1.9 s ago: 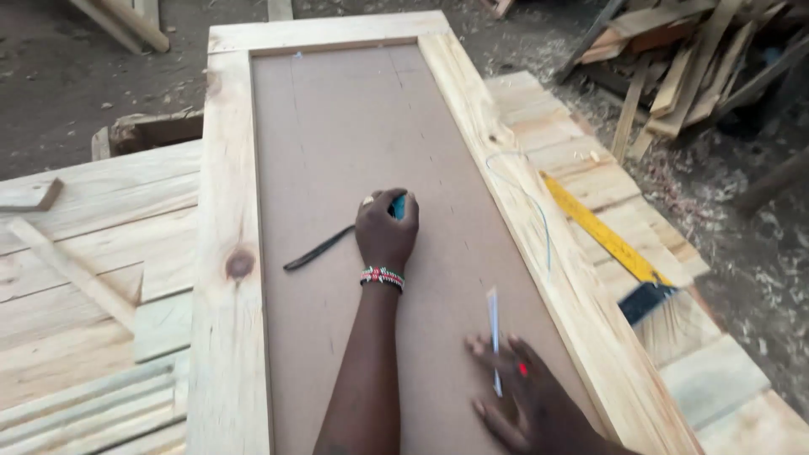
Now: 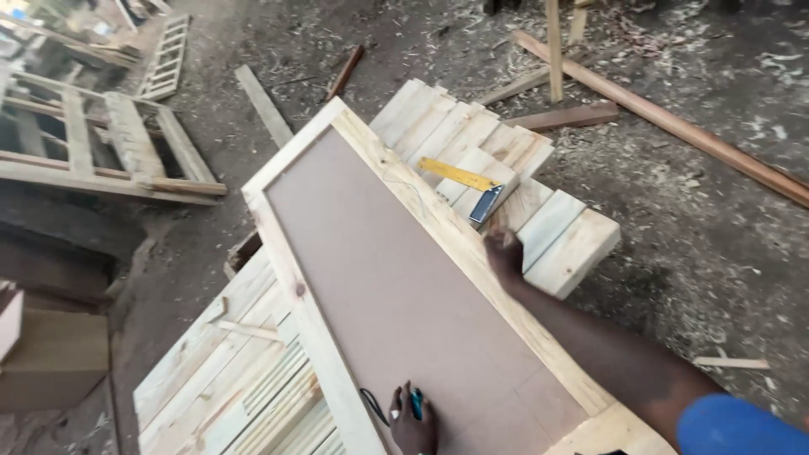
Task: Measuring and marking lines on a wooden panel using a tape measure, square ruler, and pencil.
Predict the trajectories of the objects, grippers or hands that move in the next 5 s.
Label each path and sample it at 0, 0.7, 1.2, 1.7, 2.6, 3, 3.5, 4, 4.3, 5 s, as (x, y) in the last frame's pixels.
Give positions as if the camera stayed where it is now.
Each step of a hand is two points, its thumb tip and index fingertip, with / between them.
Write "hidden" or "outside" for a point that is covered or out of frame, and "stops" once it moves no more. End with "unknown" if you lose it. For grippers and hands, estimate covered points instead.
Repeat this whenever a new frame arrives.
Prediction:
teal tape measure with black strap: (416, 404) hidden hidden hidden outside stops
yellow try square with black handle: (468, 181) (468, 181) (462, 187) (496, 310) (455, 353) (462, 348) stops
striped pencil: hidden hidden hidden hidden (545, 370) (582, 347) stops
right hand: (486, 234)/(490, 235) (478, 210)/(495, 217) (475, 204)/(479, 209) (515, 366)/(518, 360) (536, 403)/(529, 392) (572, 380)/(561, 367) (572, 382)/(559, 372) stops

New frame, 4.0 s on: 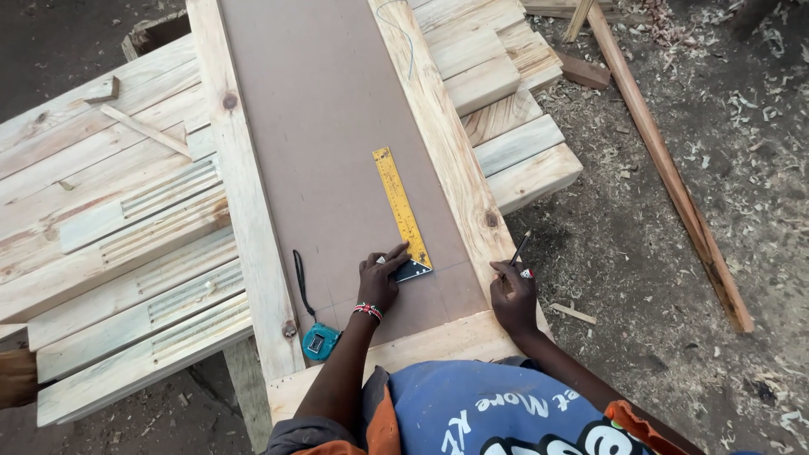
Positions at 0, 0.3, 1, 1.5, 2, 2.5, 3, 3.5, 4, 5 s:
striped pencil: (518, 250) (518, 251) (519, 251) (519, 250) (517, 253) (469, 257) (433, 247) (440, 245) (436, 252) (434, 251)
left hand: (388, 278)/(410, 258) (387, 280)/(410, 258) (389, 282)/(410, 258) (399, 270)/(411, 257) (415, 229)/(398, 189) (415, 241)/(394, 181) stops
right hand: (496, 276)/(489, 266) (497, 277)/(490, 266) (497, 278)/(490, 267) (498, 277)/(491, 267) (498, 278)/(490, 267) (451, 285)/(451, 271) (432, 277)/(431, 268) stops

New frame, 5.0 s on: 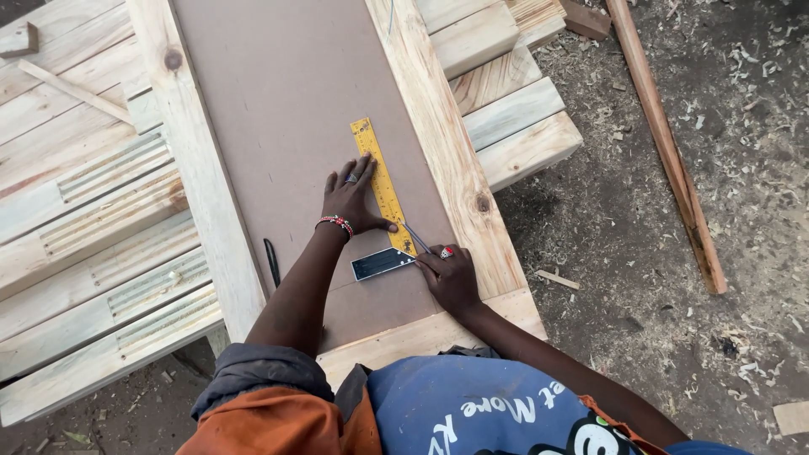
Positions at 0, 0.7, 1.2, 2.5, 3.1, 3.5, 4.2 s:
striped pencil: (418, 240) (420, 236) (421, 236) (420, 240) (418, 234) (417, 229) (415, 223)
right hand: (418, 263)/(418, 260) (419, 260)/(419, 259) (418, 260)/(418, 259) (418, 260)/(419, 259) (416, 258)/(418, 257) (414, 254)/(416, 252) (411, 247)/(414, 244)

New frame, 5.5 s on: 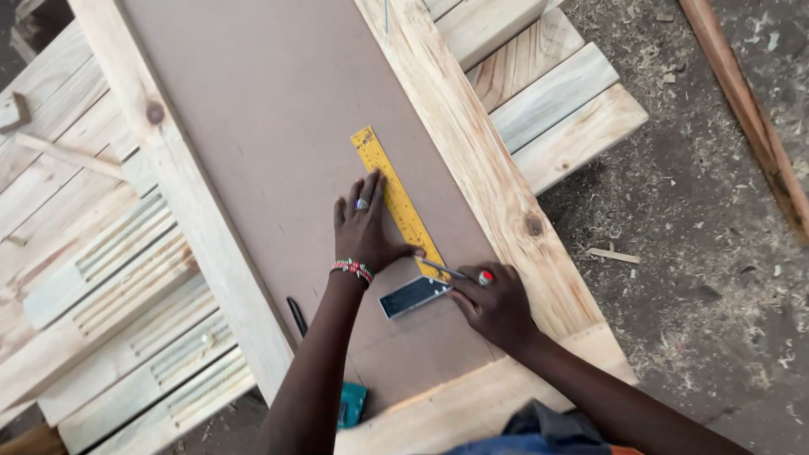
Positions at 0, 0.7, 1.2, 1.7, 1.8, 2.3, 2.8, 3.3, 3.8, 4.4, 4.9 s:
striped pencil: (444, 269) (442, 271) (442, 272) (443, 270) (444, 269) (445, 270) (445, 269) (444, 270) (446, 265) (466, 271) (460, 281)
right hand: (449, 291)/(448, 280) (454, 281)/(446, 278) (451, 281)/(448, 281) (452, 278)/(450, 281) (451, 279)/(449, 282) (451, 281)/(448, 281) (448, 282)/(448, 282) (449, 282)/(449, 283) (448, 283)/(445, 281) (466, 276)/(459, 261) (456, 281)/(449, 270)

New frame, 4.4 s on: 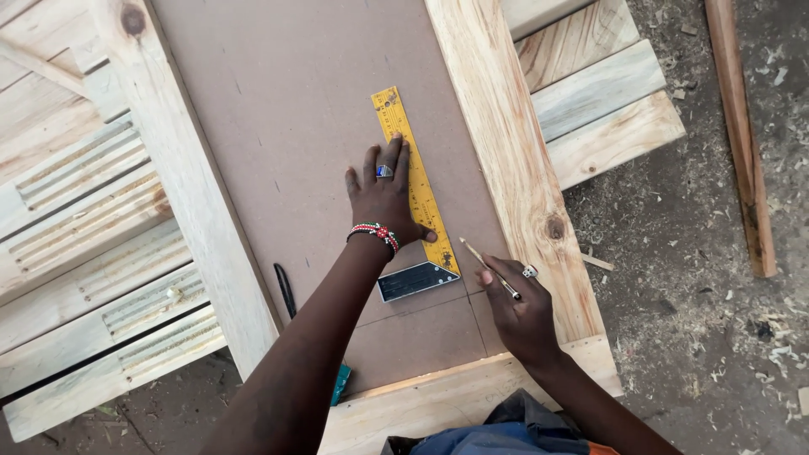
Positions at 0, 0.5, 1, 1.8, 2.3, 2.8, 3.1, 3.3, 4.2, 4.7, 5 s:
yellow try square with black handle: (420, 193) (419, 193) (420, 195) (422, 197) (419, 202) (420, 202) (421, 199) (420, 197) (423, 196) (418, 199) (397, 172)
striped pencil: (489, 268) (479, 277) (477, 279) (443, 175) (425, 141) (416, 110) (452, 203) (460, 225) (451, 194) (463, 204) (487, 86)
right hand: (488, 273)/(483, 256) (474, 276)/(469, 263) (474, 280)/(466, 269) (444, 177)/(435, 171) (424, 138)/(418, 135) (419, 107)/(411, 105) (450, 195)/(450, 203) (462, 222)/(455, 221) (449, 195)/(446, 196) (463, 200)/(456, 196) (491, 117)/(472, 94)

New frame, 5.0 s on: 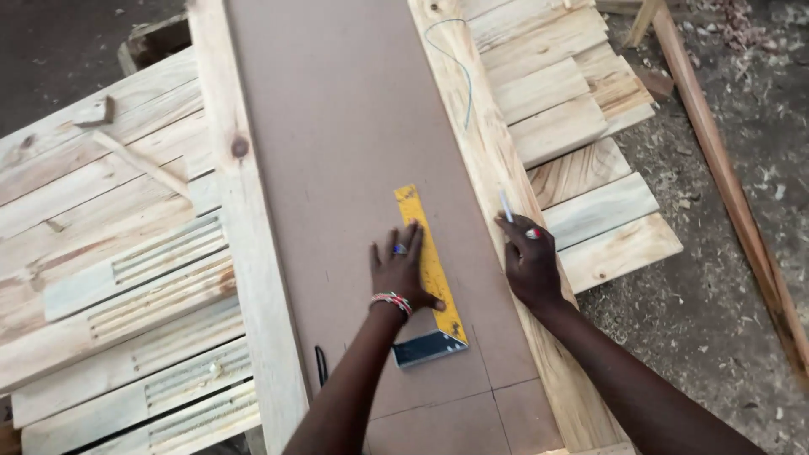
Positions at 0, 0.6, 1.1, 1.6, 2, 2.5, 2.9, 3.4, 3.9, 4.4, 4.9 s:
yellow try square with black handle: (432, 274) (410, 170) (399, 147) (386, 90) (380, 71) stops
striped pencil: (508, 212) (472, 172) (452, 92) (435, 35) (425, 17) (423, 23) (420, 13) stops
left hand: (446, 313)/(422, 228) (417, 204)/(396, 129) (406, 174)/(386, 101) (396, 124)/(375, 50) (388, 104)/(368, 34) stops
right hand: (512, 235)/(497, 218) (463, 212)/(463, 183) (438, 113)/(442, 88) (427, 45)/(426, 35) (416, 26)/(415, 16) (415, 28)/(413, 21) (412, 18)/(409, 11) (412, 19)/(410, 12) (413, 20)/(409, 16) (413, 15)/(411, 16) (417, 6)/(415, 4)

